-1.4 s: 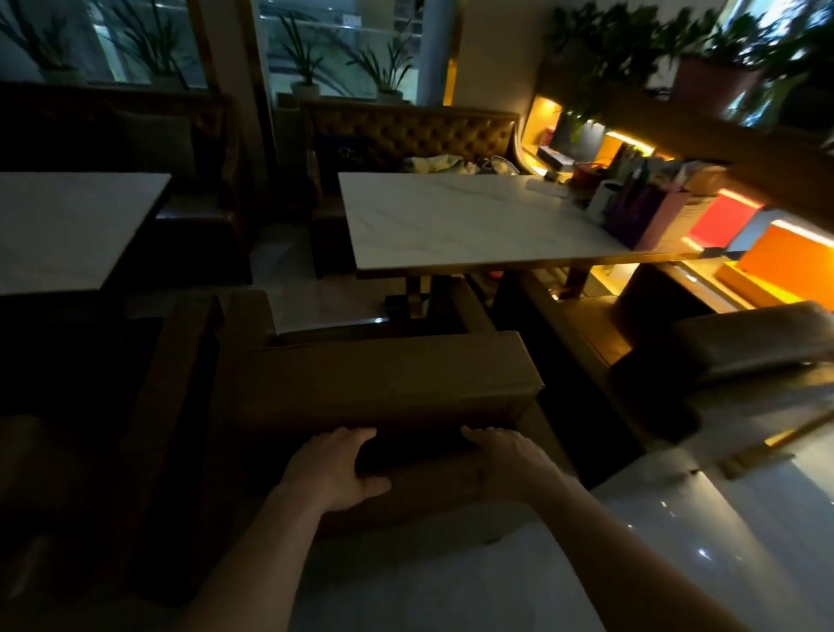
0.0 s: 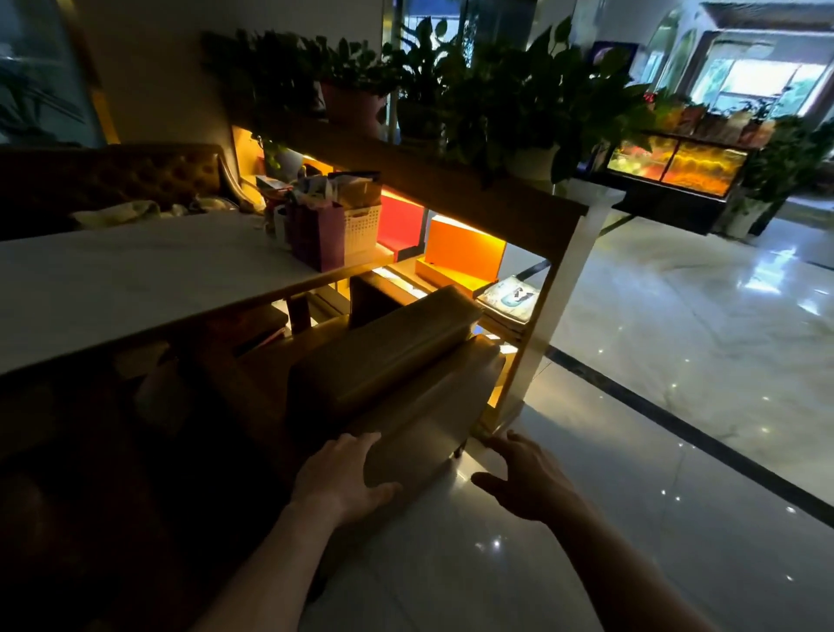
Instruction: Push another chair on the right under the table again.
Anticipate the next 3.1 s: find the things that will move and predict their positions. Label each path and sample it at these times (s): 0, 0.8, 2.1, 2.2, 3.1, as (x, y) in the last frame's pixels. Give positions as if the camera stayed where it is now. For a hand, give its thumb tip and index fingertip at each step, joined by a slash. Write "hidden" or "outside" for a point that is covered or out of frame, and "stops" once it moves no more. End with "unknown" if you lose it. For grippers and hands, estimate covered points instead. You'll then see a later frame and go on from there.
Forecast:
brown leather armchair: (380, 371) (380, 371) (402, 381) (407, 387) (383, 382)
left hand: (403, 483)/(378, 426) (428, 400)/(398, 385) (431, 443)/(397, 430) (439, 454)/(405, 441) (404, 446)/(373, 429)
right hand: (473, 475)/(478, 432) (457, 378)/(452, 358) (467, 420)/(455, 395) (475, 431)/(464, 407) (445, 422)/(435, 396)

